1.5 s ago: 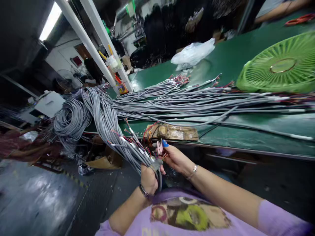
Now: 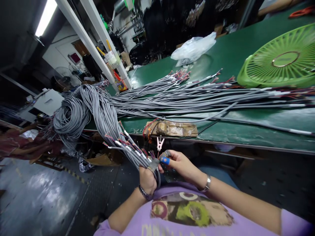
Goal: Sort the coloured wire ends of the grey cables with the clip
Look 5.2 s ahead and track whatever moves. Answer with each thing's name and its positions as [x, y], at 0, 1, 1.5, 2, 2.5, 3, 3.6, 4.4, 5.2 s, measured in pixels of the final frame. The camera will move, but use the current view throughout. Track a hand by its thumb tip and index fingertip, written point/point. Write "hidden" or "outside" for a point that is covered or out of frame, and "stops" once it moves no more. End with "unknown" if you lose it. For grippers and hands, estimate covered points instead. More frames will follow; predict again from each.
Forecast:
left hand: [156, 161]/[159, 166] [157, 160]/[159, 162] [159, 162]/[163, 170] [159, 162]/[162, 170] [161, 156]/[161, 160] [161, 158]/[162, 164] [158, 155]/[160, 161] [155, 160]/[159, 161] [164, 167]/[166, 170]
right hand: [160, 159]/[162, 161] [162, 136]/[158, 142] [159, 159]/[160, 162] [160, 159]/[164, 163] [163, 138]/[160, 147] [164, 136]/[158, 142] [161, 138]/[157, 142] [169, 145]/[166, 151] [161, 161]/[164, 165]

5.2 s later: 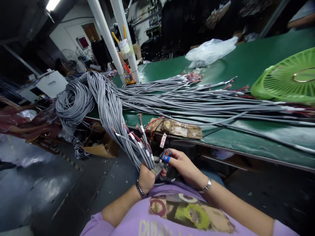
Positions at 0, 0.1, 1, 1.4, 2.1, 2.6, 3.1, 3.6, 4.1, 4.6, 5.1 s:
bundle of grey cables with coloured wire ends: [133, 148] [134, 149] [132, 147] [134, 147] [133, 147] [133, 147] [133, 147] [134, 143] [137, 142] [135, 144] [135, 146]
left hand: [164, 163]/[165, 166] [163, 162]/[164, 169] [161, 158]/[160, 160] [163, 160]/[164, 168] [160, 159]/[161, 165] [159, 159]/[161, 166] [158, 157]/[160, 163] [156, 152]/[158, 157] [160, 150]/[161, 155] [160, 157]/[160, 162] [161, 159]/[162, 165]
right hand: [163, 157]/[165, 160] [162, 157]/[165, 160] [158, 159]/[161, 158] [161, 156]/[163, 162] [158, 155]/[161, 157] [159, 154]/[163, 158] [160, 154]/[162, 157] [164, 140]/[161, 146] [165, 133]/[160, 140] [170, 140]/[162, 149] [161, 155]/[163, 158]

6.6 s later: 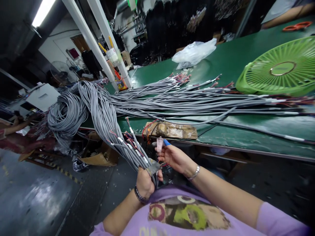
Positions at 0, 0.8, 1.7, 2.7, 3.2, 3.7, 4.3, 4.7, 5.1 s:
left hand: [157, 163]/[158, 170] [159, 155]/[159, 161] [157, 160]/[159, 167] [157, 158]/[159, 165] [161, 165]/[162, 171] [156, 161]/[159, 168] [162, 158]/[162, 163] [159, 160]/[161, 166] [164, 165]/[165, 172]
right hand: [163, 141]/[159, 146] [161, 141]/[159, 145] [164, 140]/[158, 144] [164, 138]/[157, 143] [158, 161]/[160, 164] [162, 161]/[163, 165] [161, 138]/[159, 143] [166, 139]/[161, 146] [162, 163]/[164, 166]

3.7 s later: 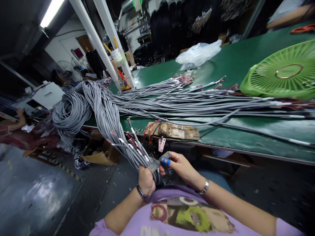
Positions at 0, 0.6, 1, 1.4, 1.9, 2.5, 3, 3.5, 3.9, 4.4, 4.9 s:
left hand: [157, 160]/[160, 167] [163, 158]/[163, 162] [161, 159]/[162, 165] [165, 165]/[166, 171] [158, 160]/[162, 169] [156, 158]/[160, 165] [161, 163]/[164, 169] [156, 161]/[158, 167] [157, 161]/[159, 170] [159, 164]/[160, 171] [159, 163]/[161, 170]
right hand: [163, 160]/[164, 164] [163, 138]/[161, 143] [168, 139]/[162, 146] [163, 162]/[165, 166] [161, 159]/[165, 163] [161, 157]/[163, 161] [160, 160]/[163, 163] [159, 161]/[161, 163] [158, 160]/[161, 162] [166, 150]/[168, 153] [156, 157]/[160, 162]

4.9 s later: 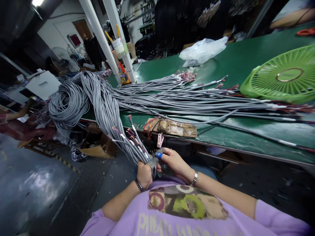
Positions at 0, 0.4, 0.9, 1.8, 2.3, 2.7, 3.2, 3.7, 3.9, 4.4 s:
bundle of grey cables with coloured wire ends: [130, 147] [130, 145] [134, 142] [131, 145] [131, 144] [131, 145] [130, 146] [130, 147] [131, 148] [132, 149]
left hand: [157, 157]/[158, 164] [154, 153]/[155, 159] [156, 148]/[157, 155] [155, 153]/[156, 160] [155, 148]/[156, 155] [156, 152]/[157, 159] [153, 150]/[156, 156] [155, 151]/[157, 158] [155, 151]/[157, 158] [161, 159]/[161, 166]
right hand: [155, 152]/[158, 157] [166, 140]/[164, 146] [165, 133]/[158, 141] [162, 138]/[160, 141] [163, 134]/[157, 138] [166, 133]/[158, 139] [165, 137]/[162, 143] [162, 135]/[158, 139] [166, 135]/[159, 139] [159, 157]/[159, 159]

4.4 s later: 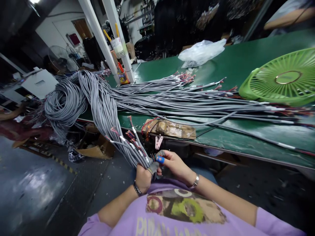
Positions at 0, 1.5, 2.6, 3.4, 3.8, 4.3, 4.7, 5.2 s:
left hand: [159, 162]/[159, 168] [152, 155]/[155, 164] [153, 154]/[157, 161] [155, 157]/[158, 165] [154, 156]/[158, 163] [154, 157]/[156, 164] [151, 155]/[154, 161] [150, 154]/[153, 162]
right hand: [157, 159]/[157, 161] [159, 153]/[159, 158] [166, 145]/[159, 151] [158, 156]/[160, 160] [158, 155]/[159, 157] [161, 152]/[159, 156] [156, 157]/[159, 159] [157, 153]/[158, 157]

